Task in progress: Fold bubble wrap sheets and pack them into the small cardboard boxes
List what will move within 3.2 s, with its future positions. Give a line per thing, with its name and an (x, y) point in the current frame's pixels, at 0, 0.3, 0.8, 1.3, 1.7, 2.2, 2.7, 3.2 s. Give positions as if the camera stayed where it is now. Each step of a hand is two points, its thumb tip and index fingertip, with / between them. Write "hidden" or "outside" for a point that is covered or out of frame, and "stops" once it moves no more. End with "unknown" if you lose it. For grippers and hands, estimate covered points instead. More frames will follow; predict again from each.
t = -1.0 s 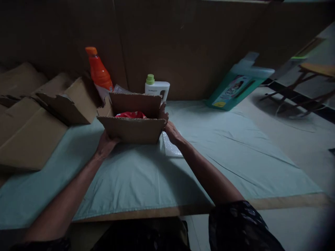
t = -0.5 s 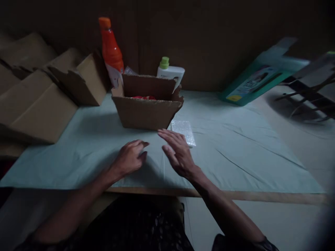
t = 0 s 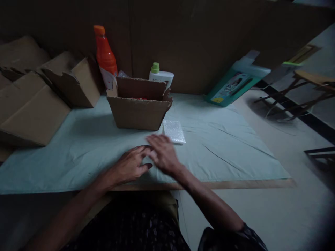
clear bubble wrap sheet: (174, 131) (174, 130) (140, 161) (135, 164) (138, 154) stops
left hand: (150, 161)/(151, 150) (137, 161)/(140, 155) (134, 159)/(134, 154) (131, 156)/(132, 154) (115, 146)/(109, 132) (121, 142)/(122, 136) (120, 130)/(113, 116) (122, 169)/(125, 159)
right hand: (142, 156)/(142, 144) (177, 139)/(174, 139) (159, 150)/(159, 152) (154, 152)/(153, 151) (167, 143)/(169, 134) (161, 139)/(159, 134) (160, 129)/(161, 121) (176, 158)/(165, 153)

